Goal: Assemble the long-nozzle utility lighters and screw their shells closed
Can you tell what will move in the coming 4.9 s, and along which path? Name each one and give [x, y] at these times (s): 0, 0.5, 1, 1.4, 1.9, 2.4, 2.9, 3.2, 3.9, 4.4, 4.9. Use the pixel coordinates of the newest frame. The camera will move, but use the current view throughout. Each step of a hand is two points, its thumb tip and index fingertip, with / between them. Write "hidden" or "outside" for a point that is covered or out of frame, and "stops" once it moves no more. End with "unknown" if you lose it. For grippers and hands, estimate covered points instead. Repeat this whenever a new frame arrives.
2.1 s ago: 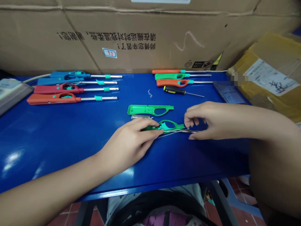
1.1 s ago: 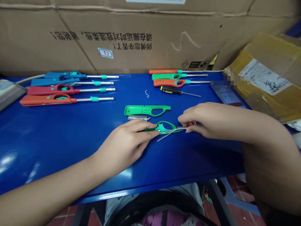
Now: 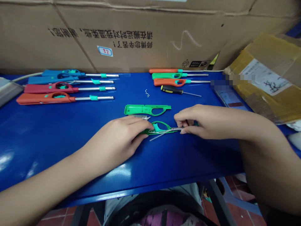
left hand: [146, 134]/[154, 132] [146, 134]/[153, 133] [147, 135]/[155, 131] [147, 135]/[156, 131] [147, 136]/[155, 132] [149, 136]/[156, 134] [152, 138]/[157, 134] [155, 136]/[156, 135] stops
right hand: [186, 129]/[188, 134] [185, 129]/[189, 130] [184, 127]/[185, 131] [184, 127]/[187, 133] [183, 129]/[184, 130] [173, 128]/[177, 129] [173, 124]/[171, 125] [170, 127]/[168, 133] [168, 129]/[168, 135] stops

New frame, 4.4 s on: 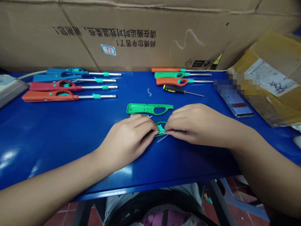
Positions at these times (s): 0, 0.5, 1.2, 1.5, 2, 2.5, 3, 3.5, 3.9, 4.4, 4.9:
clear lighter gas tank: [142, 115] [142, 115] [142, 115] [142, 115] [141, 116] [140, 117] [143, 115] [152, 128] stops
left hand: [157, 133]/[157, 133] [157, 134]/[157, 134] [156, 141]/[160, 138] [156, 140]/[161, 137] [152, 129]/[155, 120] [142, 119]/[145, 116] [142, 116]/[146, 114] [151, 132]/[157, 129] [149, 133]/[156, 127] stops
right hand: [170, 131]/[169, 135] [170, 131]/[169, 135] [171, 131]/[170, 136] [169, 137]/[168, 136] [169, 134]/[168, 136] [166, 134]/[163, 136] [167, 135]/[165, 139] [167, 131]/[168, 136] [166, 129]/[162, 131] stops

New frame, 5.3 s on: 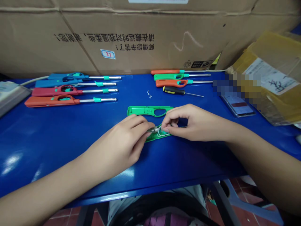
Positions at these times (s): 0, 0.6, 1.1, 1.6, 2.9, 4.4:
right hand: [168, 131]/[164, 134] [167, 131]/[164, 134] [168, 131]/[164, 135] [164, 128]/[165, 133] [164, 125]/[164, 129] [161, 127]/[163, 131]

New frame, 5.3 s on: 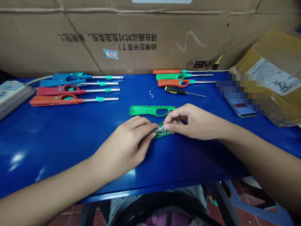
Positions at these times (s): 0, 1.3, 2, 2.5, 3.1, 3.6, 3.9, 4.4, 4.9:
green lighter body with metal nozzle: [163, 132] [162, 131] [162, 130] [162, 130] [165, 129] [166, 127] [165, 126] stops
left hand: [155, 134]/[162, 129] [154, 137]/[155, 133] [155, 132]/[158, 126] [155, 132]/[159, 127] [155, 133]/[163, 126] [154, 136]/[168, 131] [151, 135]/[168, 130] [146, 116]/[148, 105] [145, 117]/[143, 116]
right hand: [163, 130]/[166, 133] [163, 131]/[159, 133] [167, 126]/[162, 121] [164, 128]/[161, 123] [173, 116]/[170, 114] [178, 126]/[178, 127] [178, 125]/[177, 125] [172, 113]/[170, 111] [180, 107]/[177, 107]

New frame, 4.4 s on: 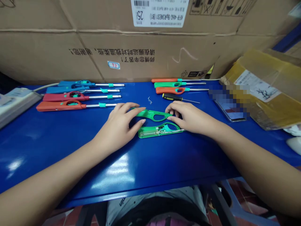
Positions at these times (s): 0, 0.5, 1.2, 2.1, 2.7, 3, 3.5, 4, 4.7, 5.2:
green lighter body with metal nozzle: [161, 131] [161, 131] [163, 132] [162, 133] [161, 132] [161, 131] [158, 129] [159, 126] [155, 118] [156, 120]
green shell cover half: [151, 115] [154, 116] [160, 126] [161, 129] [160, 128] [160, 128] [158, 126] [158, 123] [153, 117] [155, 118]
left hand: [145, 120]/[147, 111] [144, 121]/[142, 121] [158, 134]/[157, 125] [154, 137]/[154, 128] [153, 135]/[156, 124] [153, 134]/[156, 124] [153, 132]/[154, 130] [150, 130]/[152, 127] [147, 113]/[149, 114] [154, 126]/[154, 115]
right hand: [169, 117]/[167, 116] [175, 112]/[173, 112] [169, 131]/[165, 121] [169, 136]/[165, 126] [168, 134]/[164, 128] [170, 135]/[163, 131] [163, 132]/[160, 130] [168, 128]/[166, 125] [170, 118]/[165, 115] [164, 124]/[156, 115]

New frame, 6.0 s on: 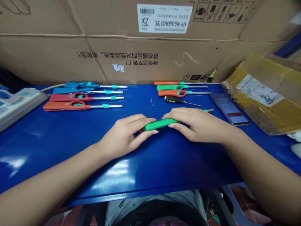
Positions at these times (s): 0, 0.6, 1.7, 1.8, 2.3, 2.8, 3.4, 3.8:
green lighter body with metal nozzle: [162, 124] [156, 121] [159, 122] [158, 122] [156, 121] [159, 123] [162, 130] [164, 128]
green shell cover half: [161, 122] [155, 119] [158, 120] [158, 121] [155, 121] [158, 122] [161, 129] [164, 127]
left hand: [155, 134]/[158, 123] [140, 122]/[143, 117] [145, 124]/[149, 117] [145, 122]/[149, 115] [141, 119]/[151, 113] [155, 129]/[149, 127] [158, 136]/[154, 131] [155, 132]/[154, 125]
right hand: [170, 126]/[163, 125] [169, 128]/[166, 123] [171, 126]/[176, 125] [170, 127]/[175, 127] [180, 116]/[176, 119] [180, 118]/[182, 122] [166, 127]/[171, 132] [168, 123]/[172, 127]

